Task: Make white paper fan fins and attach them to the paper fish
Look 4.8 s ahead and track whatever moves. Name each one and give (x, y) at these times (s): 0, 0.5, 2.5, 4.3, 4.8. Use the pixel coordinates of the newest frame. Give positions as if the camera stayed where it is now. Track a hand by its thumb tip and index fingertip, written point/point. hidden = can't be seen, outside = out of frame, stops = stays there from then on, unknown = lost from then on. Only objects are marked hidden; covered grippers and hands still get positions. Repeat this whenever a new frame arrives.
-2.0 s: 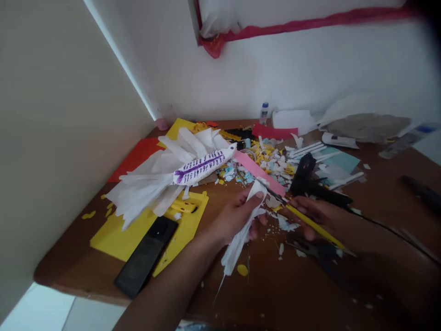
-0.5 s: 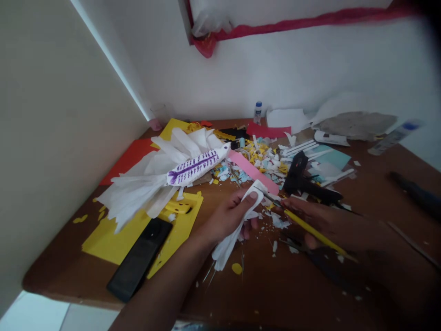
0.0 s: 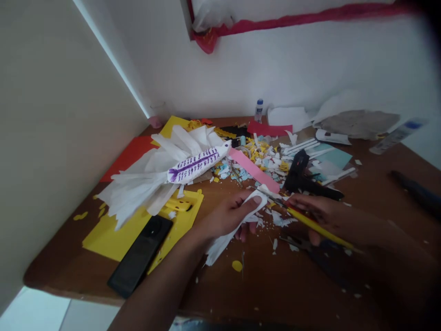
red and yellow handled scissors: hidden hidden (302, 224) (287, 212) (274, 214)
left hand: (263, 198)/(264, 212) (264, 202)/(265, 217) (267, 216)/(264, 225) (256, 189)/(261, 216) (253, 188)/(255, 202)

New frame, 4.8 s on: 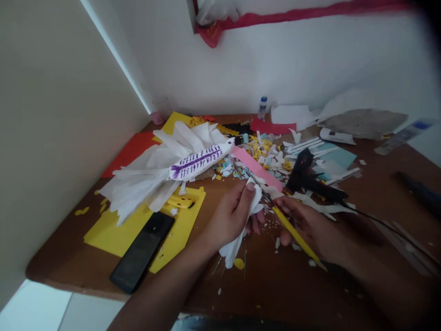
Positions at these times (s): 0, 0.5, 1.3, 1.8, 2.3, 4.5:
white pleated paper fan fin: (240, 230) (240, 230) (236, 214) (242, 211) (264, 177) (291, 174)
red and yellow handled scissors: (281, 213) (282, 208) (282, 203) (302, 216) stops
left hand: (257, 186)/(258, 201) (258, 185)/(259, 202) (236, 168)/(243, 185) (227, 169)/(237, 178) (266, 192)/(277, 192) (266, 195)/(269, 196)

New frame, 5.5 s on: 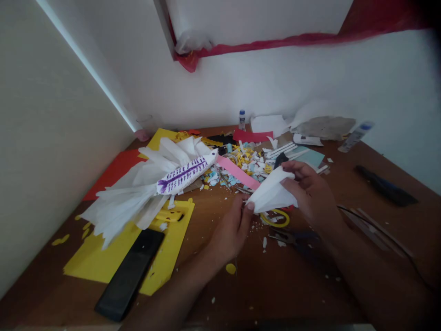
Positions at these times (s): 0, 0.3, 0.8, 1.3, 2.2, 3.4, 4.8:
white pleated paper fan fin: (272, 191) (274, 192) (275, 192) (274, 195) (263, 178) stops
left hand: (253, 205)/(255, 206) (254, 208)/(255, 205) (255, 208)/(254, 205) (257, 210)/(257, 205) (243, 193)/(249, 202) (249, 197)/(248, 202) (244, 197)/(245, 206)
right hand: (280, 178)/(281, 168) (278, 177)/(281, 174) (284, 176)/(285, 173) (280, 179)/(276, 177) (294, 165)/(272, 171) (267, 187)/(264, 197) (257, 213)/(255, 209)

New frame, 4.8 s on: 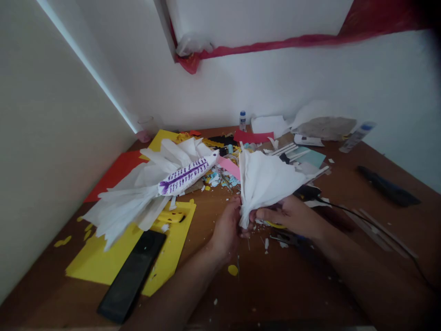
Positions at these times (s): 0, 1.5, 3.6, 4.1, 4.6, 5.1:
white pleated paper fan fin: (265, 180) (225, 159) (249, 173) (253, 168) (255, 168) (257, 168)
blue handled pliers: (292, 240) (292, 240) hidden (262, 229) (259, 228) (258, 228)
left hand: (246, 198)/(247, 207) (237, 188)/(239, 191) (253, 209)/(257, 206) (254, 211)/(259, 207) (256, 211)/(264, 202) (258, 212)/(266, 201)
right hand: (259, 214)/(257, 210) (310, 251)/(305, 232) unknown

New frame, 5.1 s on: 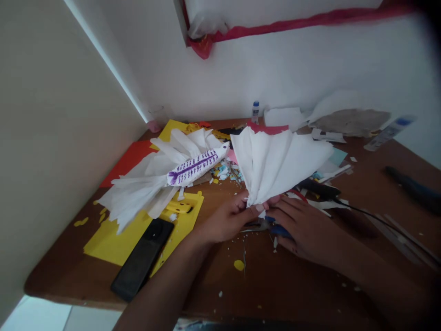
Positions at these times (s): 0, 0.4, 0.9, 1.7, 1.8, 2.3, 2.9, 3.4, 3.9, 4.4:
white pleated paper fan fin: (272, 162) (273, 163) (273, 164) (280, 164) (271, 162) (254, 156) (256, 153) (234, 148) (263, 162) (267, 165)
blue handled pliers: (269, 226) (270, 224) (271, 224) (270, 222) (268, 222) (272, 224) (280, 246) (282, 220) (275, 228) (273, 227)
left hand: (271, 209)/(280, 199) (272, 209)/(279, 196) (274, 210)/(282, 198) (271, 211)/(280, 197) (269, 207)/(277, 194) (262, 198)/(266, 193) (265, 198)/(270, 195) (248, 185)/(253, 188) (272, 207)/(278, 201) (275, 210)/(282, 207)
right hand: (280, 231)/(265, 215) (278, 229)/(264, 214) (279, 230)/(268, 214) (276, 226)/(264, 213) (277, 226)/(263, 212) (279, 225)/(267, 216) (284, 251)/(292, 255) (296, 226)/(275, 211) (283, 233)/(263, 217) (280, 233)/(267, 222)

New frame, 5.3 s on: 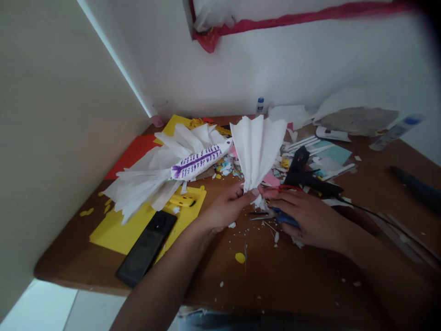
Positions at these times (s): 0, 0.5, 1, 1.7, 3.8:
white pleated paper fan fin: (256, 149) (254, 153) (256, 149) (247, 151) (309, 180)
blue handled pliers: (277, 216) (278, 214) (280, 223) stops
left hand: (264, 193)/(267, 191) (260, 189)/(266, 187) (269, 189)/(274, 189) (258, 182)/(267, 186) (266, 205)/(269, 189)
right hand: (283, 220)/(267, 207) (281, 216)/(274, 208) (278, 226)/(288, 226) (273, 234)/(279, 224) unknown

